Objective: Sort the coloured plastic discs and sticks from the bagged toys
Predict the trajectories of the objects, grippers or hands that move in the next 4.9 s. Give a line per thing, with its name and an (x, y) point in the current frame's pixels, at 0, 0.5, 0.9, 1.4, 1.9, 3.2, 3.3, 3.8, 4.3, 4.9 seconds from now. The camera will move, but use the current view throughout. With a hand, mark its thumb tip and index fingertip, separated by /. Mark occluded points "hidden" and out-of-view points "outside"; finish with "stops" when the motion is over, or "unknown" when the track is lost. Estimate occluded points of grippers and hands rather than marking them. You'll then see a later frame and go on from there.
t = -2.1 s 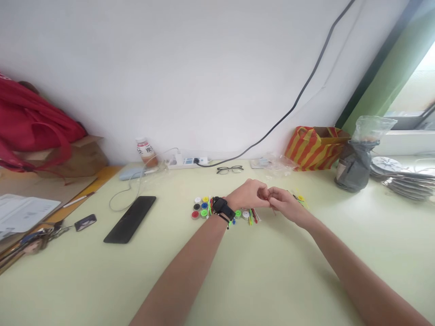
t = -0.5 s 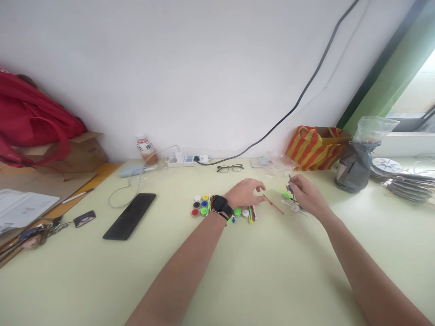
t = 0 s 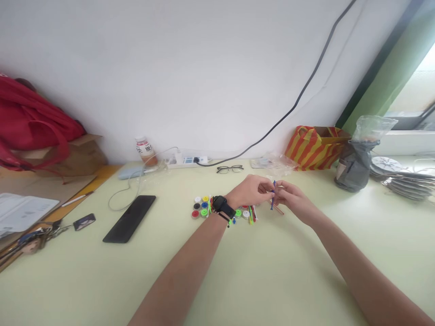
blue plastic disc: (273, 194) (266, 194) (265, 201) stops
blue plastic stick: (273, 196) (277, 190) (276, 203) (276, 203) (276, 203) (272, 197) (273, 198) (272, 198) (278, 205) (278, 205)
white plastic disc: hidden hidden hidden (297, 205) (272, 190) (264, 209) (262, 209) (261, 208) stops
white plastic stick: hidden hidden hidden (300, 208) (274, 191) hidden hidden hidden hidden hidden
green plastic disc: (287, 195) (287, 195) (287, 195) (287, 195) hidden hidden hidden hidden hidden (274, 191)
green plastic stick: hidden hidden hidden (289, 199) hidden hidden hidden hidden hidden (277, 192)
left hand: (275, 197)/(277, 196) (274, 203)/(273, 203) (268, 206)/(269, 205) (258, 205)/(259, 199) (275, 196)/(274, 184) (268, 220)/(267, 215) (264, 218)/(265, 214) (266, 208)/(262, 203) (267, 196)/(265, 192) (276, 197)/(277, 195)
right hand: (273, 193)/(274, 193) (278, 195)/(273, 194) (286, 195)/(282, 198) (295, 205)/(301, 207) (272, 190)/(277, 193) (274, 201)/(272, 200) (273, 204)/(273, 204) (276, 201)/(273, 198) (284, 190)/(285, 192) (277, 196)/(276, 194)

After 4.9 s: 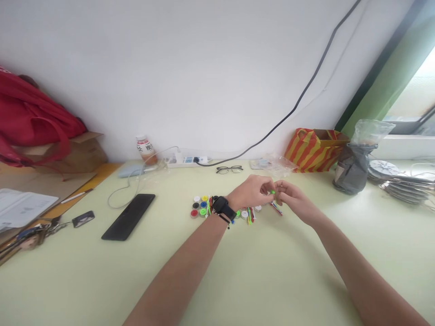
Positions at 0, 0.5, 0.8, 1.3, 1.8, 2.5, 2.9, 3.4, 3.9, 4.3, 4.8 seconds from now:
green plastic disc: (273, 192) (268, 198) (271, 208) (268, 207) stops
green plastic stick: (275, 192) (281, 186) (280, 198) (274, 200) (274, 200) (274, 200) (274, 200) (274, 200) (274, 200) hidden hidden
black plastic disc: hidden hidden hidden (299, 206) (290, 200) (274, 191) (272, 190) (266, 198) (266, 219) (261, 214) (260, 214)
black plastic stick: hidden hidden hidden (292, 199) (291, 194) (276, 188) (275, 188) (279, 187) (276, 205) (275, 205) (277, 209)
left hand: (274, 198)/(275, 195) (273, 207)/(265, 201) (276, 216)/(277, 213) (270, 213)/(270, 205) (263, 211)/(264, 199) (278, 198)/(276, 187) (274, 194)/(275, 192) (270, 210)/(270, 208) (263, 223)/(267, 222) (260, 219)/(263, 216) (262, 216)/(262, 206)
right hand: (275, 197)/(275, 195) (280, 196)/(278, 195) (278, 199)/(275, 192) (291, 194)/(298, 197) (296, 200)/(296, 202) (275, 183)/(276, 191) (275, 188)/(273, 190) (280, 193)/(273, 188) (278, 199)/(274, 196) (274, 200)/(275, 198) (274, 204)/(276, 206)

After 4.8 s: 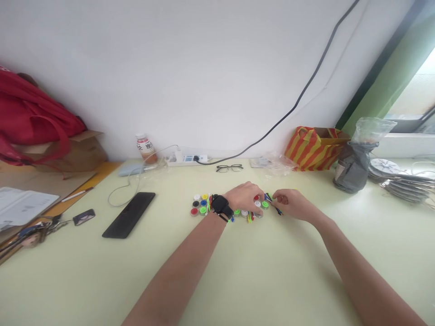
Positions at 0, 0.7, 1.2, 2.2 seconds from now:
yellow plastic disc: hidden (287, 195) (277, 192) hidden
yellow plastic stick: hidden (283, 187) (278, 191) (276, 200)
left hand: (262, 215)/(262, 204) (276, 197)/(275, 187) (276, 196)/(278, 194) (271, 216)/(272, 207)
right hand: (274, 202)/(276, 205) (278, 188)/(280, 186) (277, 191)/(276, 191) (273, 204)/(275, 207)

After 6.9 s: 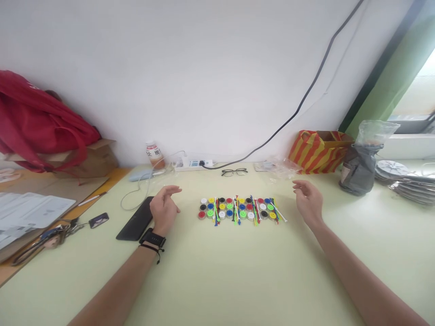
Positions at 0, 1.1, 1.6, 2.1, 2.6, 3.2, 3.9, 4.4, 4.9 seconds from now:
left hand: (170, 198)/(178, 191) (187, 195)/(190, 197) (176, 196)/(183, 206) (187, 191)/(180, 201) (187, 191)/(178, 204) (178, 199)/(187, 194) (179, 200)/(184, 188) (181, 197)/(188, 196) (229, 232)/(224, 242)
right hand: (300, 194)/(293, 186) (291, 190)/(288, 196) (287, 191)/(289, 196) (281, 195)/(293, 203) (290, 199)/(288, 194) (284, 195)/(279, 192) (301, 194)/(292, 193) (280, 205)/(278, 208) (267, 214)/(264, 216)

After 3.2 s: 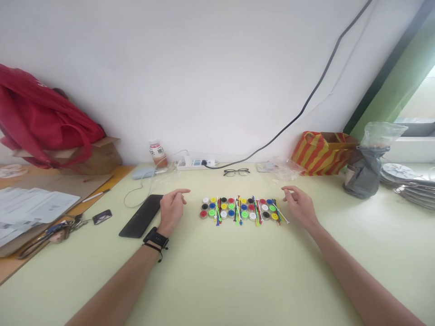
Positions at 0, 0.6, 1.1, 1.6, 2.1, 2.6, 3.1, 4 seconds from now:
black plastic disc: (266, 215) (266, 215) (266, 215) (267, 213) (247, 232) (243, 244) stops
left hand: (180, 197)/(189, 192) (181, 198)/(186, 186) (183, 195)/(190, 194) (230, 231)/(225, 242) (240, 242)/(232, 233) (242, 249)/(246, 246) (241, 247)/(245, 244) (241, 246)/(246, 241)
right hand: (287, 196)/(282, 193) (304, 195)/(294, 194) (282, 206)/(280, 209) (269, 215)/(266, 217) (250, 233)/(250, 236) (280, 208)/(281, 211) (289, 207)/(289, 211) (286, 208)/(284, 210)

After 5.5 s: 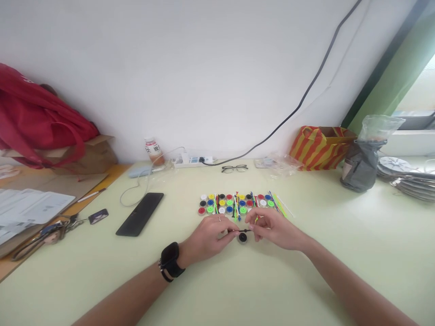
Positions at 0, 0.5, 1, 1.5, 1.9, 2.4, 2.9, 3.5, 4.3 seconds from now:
white plastic stick: (285, 206) (285, 206) (285, 206) (285, 206) (285, 206) (286, 205) (287, 197) (279, 199) (268, 198)
black plastic stick: (243, 230) (240, 234) (240, 236) stops
left hand: (237, 233)/(240, 236) (235, 237)/(242, 236) (237, 251)/(240, 244) (231, 224)/(234, 217) (231, 223)/(234, 218) (229, 220)/(232, 219) (229, 220)/(232, 220) (229, 220)/(232, 220) (230, 222)/(233, 213)
right hand: (250, 229)/(248, 228) (247, 234)/(248, 235) (248, 234)/(246, 239) (261, 218)/(278, 238) (287, 186)/(291, 194) (287, 206)/(290, 210) (293, 199)/(294, 200) (275, 200)/(280, 209) (265, 202)/(265, 203)

